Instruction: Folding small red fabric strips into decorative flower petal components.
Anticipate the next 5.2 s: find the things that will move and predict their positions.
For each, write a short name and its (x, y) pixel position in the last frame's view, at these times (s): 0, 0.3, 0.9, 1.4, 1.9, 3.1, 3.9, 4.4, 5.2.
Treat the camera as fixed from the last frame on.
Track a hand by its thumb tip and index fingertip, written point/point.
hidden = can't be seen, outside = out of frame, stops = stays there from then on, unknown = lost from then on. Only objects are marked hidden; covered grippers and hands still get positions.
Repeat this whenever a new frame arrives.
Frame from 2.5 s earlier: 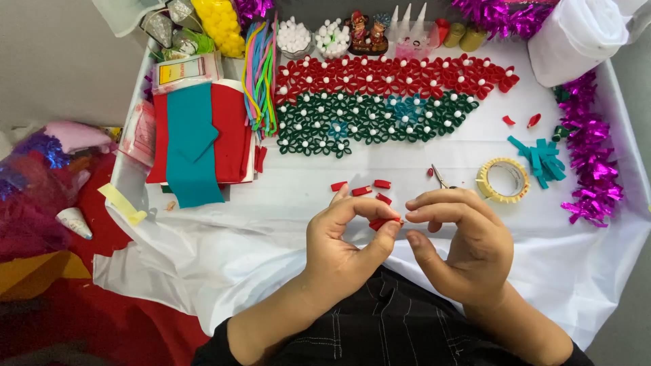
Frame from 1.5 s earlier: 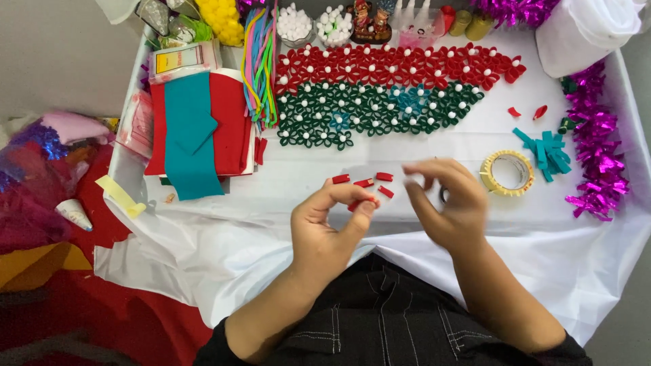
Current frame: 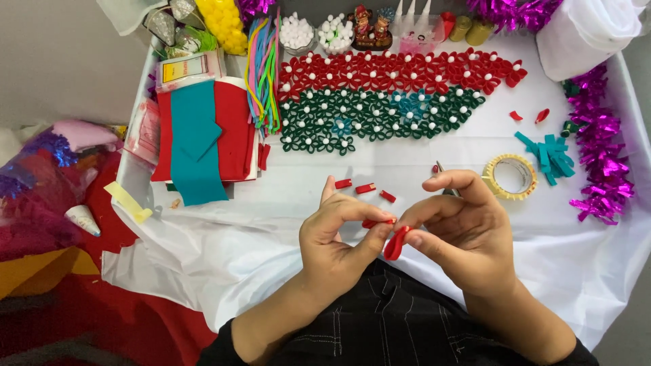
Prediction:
red fabric petal bunch: (377, 223) (386, 232) (394, 235) (395, 227) (399, 222) (400, 231) (405, 235) (400, 235) (398, 232)
folded red fabric petal: (397, 243) (396, 252) (401, 251) (399, 231) (400, 225) hidden hidden hidden hidden
left hand: (390, 230)/(386, 223) (398, 237)/(394, 232) (401, 242)/(400, 234) (412, 254)/(403, 219) (403, 240)/(393, 208) (403, 254)/(396, 224) (396, 242)/(394, 233) (399, 239)/(393, 224) (405, 248)/(400, 211)
right hand: (410, 243)/(431, 186) (417, 253)/(458, 202) (418, 249)/(460, 199) (412, 227)/(441, 201) (416, 228)/(417, 217) (410, 244)/(417, 230) (407, 243)/(415, 239) (407, 252)/(418, 254) (410, 229)/(412, 245)

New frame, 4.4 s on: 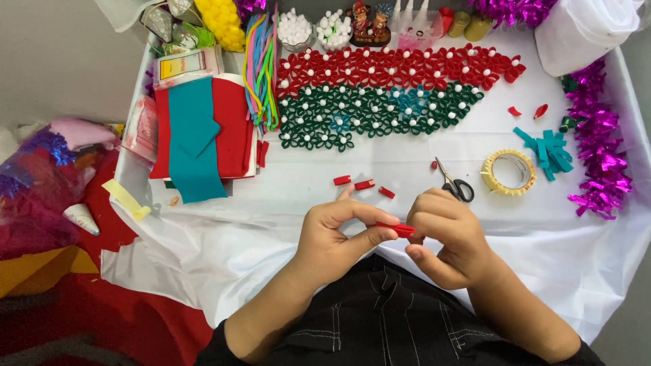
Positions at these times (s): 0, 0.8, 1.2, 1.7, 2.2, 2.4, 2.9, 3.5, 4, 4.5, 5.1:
red fabric petal bunch: (399, 231) (397, 228) (371, 195) (312, 191) (301, 195) (302, 194) (318, 194) (389, 199) (396, 216) (394, 219) (390, 228)
left hand: (398, 235)/(392, 220) (404, 244)/(399, 207) (373, 196)/(374, 186) (304, 200)/(309, 186) (294, 202)/(299, 190) (294, 202)/(299, 190) (312, 203)/(317, 189) (391, 210)/(394, 191) (406, 226)/(406, 214) (403, 230)/(402, 217) (405, 235)/(394, 225)
right hand: (406, 248)/(417, 250) (409, 225)/(411, 241) (426, 180)/(428, 180) (565, 170)/(565, 166) (536, 170)/(539, 178) (533, 170)/(542, 179) (550, 145)/(546, 146) (472, 209)/(469, 199) (422, 227)/(425, 220) (416, 222)/(423, 217) (415, 239)/(425, 223)

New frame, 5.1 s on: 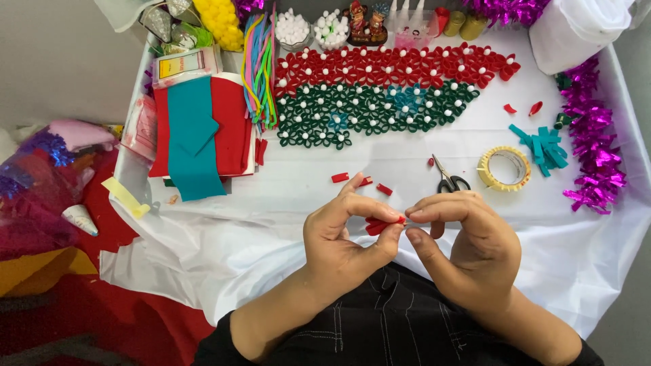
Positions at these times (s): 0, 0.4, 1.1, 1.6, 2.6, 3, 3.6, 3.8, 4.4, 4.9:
red fabric petal bunch: (384, 225) (384, 229) (379, 233) (380, 226) (375, 219) (377, 221) (375, 221) (370, 218) (360, 208) (359, 201)
left hand: (398, 231)/(387, 221) (400, 234)/(388, 224) (398, 238)/(384, 227) (396, 231)/(382, 223) (389, 225)/(378, 216) (392, 228)/(380, 220) (388, 227)/(378, 219) (382, 224)/(374, 214) (375, 207)/(369, 201) (370, 206)/(366, 196)
right hand: (409, 236)/(418, 220) (409, 232)/(419, 226) (407, 238)/(409, 233) (402, 234)/(403, 217) (401, 253)/(408, 223) (400, 253)/(404, 225) (401, 260)/(403, 228) (429, 212)/(441, 193) (386, 195)/(385, 191) (391, 197)/(388, 180)

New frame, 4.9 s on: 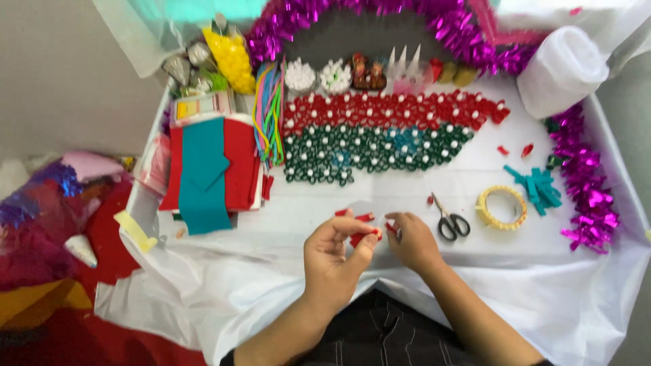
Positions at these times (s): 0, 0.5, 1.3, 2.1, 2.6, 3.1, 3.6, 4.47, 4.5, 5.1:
red fabric petal bunch: (363, 238) (356, 209) (428, 235) (435, 238) (437, 220) (433, 220) (425, 225) (433, 230) (433, 230) (432, 224)
folded red fabric petal: (393, 229) (406, 202) (441, 259) (446, 262) hidden hidden hidden hidden hidden hidden
left hand: (374, 244)/(370, 233) (368, 213)/(363, 206) (428, 239)/(409, 241) (433, 247)/(426, 246) (426, 233)/(431, 220) (430, 241)/(416, 201) (428, 236)/(422, 224) (431, 246)/(436, 230) (431, 246)/(436, 231) (421, 232)/(427, 217)
right hand: (391, 235)/(388, 218) (410, 210)/(405, 197) (441, 245)/(433, 243) (441, 233)/(434, 230) (451, 244)/(448, 197) (445, 236)/(477, 208) (443, 248)/(488, 176) (428, 238)/(444, 260) (429, 240)/(445, 262) (426, 242)/(458, 206)

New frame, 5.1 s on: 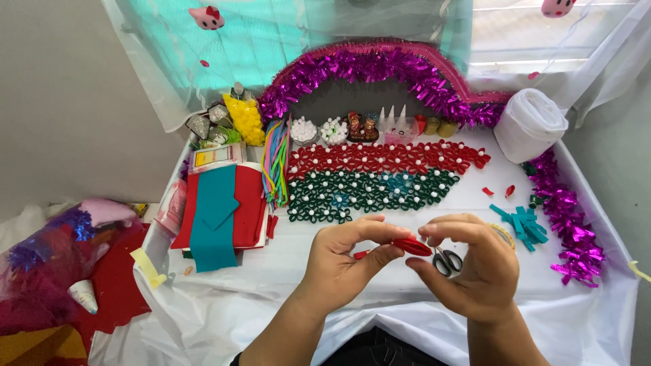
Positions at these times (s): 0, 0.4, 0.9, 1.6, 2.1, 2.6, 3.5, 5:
red fabric petal bunch: (411, 246) (417, 251) (379, 253) (293, 265) (306, 258) (383, 246) (391, 259) (387, 263)
left hand: (403, 253)/(406, 240) (407, 257)/(409, 248) (384, 268)/(384, 254) (300, 272)/(297, 263) (311, 265)/(306, 249) (393, 256)/(391, 241) (406, 264)/(401, 254) (403, 267)/(392, 253)
right hand: (409, 265)/(431, 231) (415, 262)/(424, 255) (482, 248)/(491, 224) (510, 236)/(511, 240) (515, 230)/(516, 234) (415, 265)/(417, 256) (412, 263)/(418, 258) (404, 279)/(407, 260)

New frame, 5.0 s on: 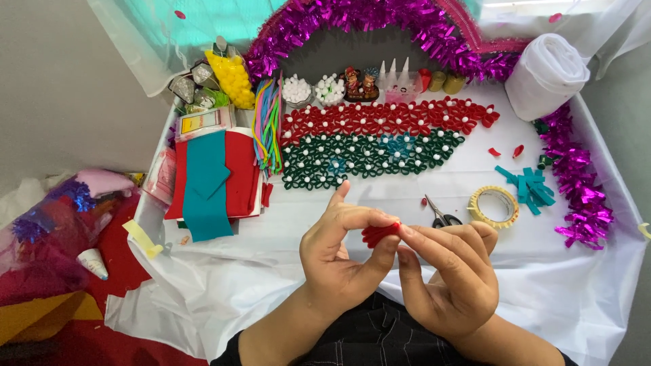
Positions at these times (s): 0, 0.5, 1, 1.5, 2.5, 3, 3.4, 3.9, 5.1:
red fabric petal bunch: (380, 234) (328, 206) (327, 205) (353, 227) (365, 243) (372, 229) (373, 223) (377, 221) (374, 234)
folded red fabric petal: (364, 221) (364, 221) (365, 222) (402, 241) (396, 257) (389, 238) hidden hidden hidden
left hand: (397, 239)/(385, 224) (340, 204)/(338, 196) (341, 205)/(337, 195) (367, 233)/(359, 223) (382, 247)/(371, 236) (396, 271)/(374, 218) (383, 242)/(372, 213) (378, 232)/(379, 211) (382, 235)/(377, 221)
right hand: (401, 249)/(403, 230) (380, 199)/(380, 186) (369, 222)/(365, 220) (394, 248)/(420, 247) (381, 261)/(413, 272) (384, 258)/(413, 260) (399, 263)/(427, 255) (381, 256)/(406, 227) (394, 238)/(404, 238)

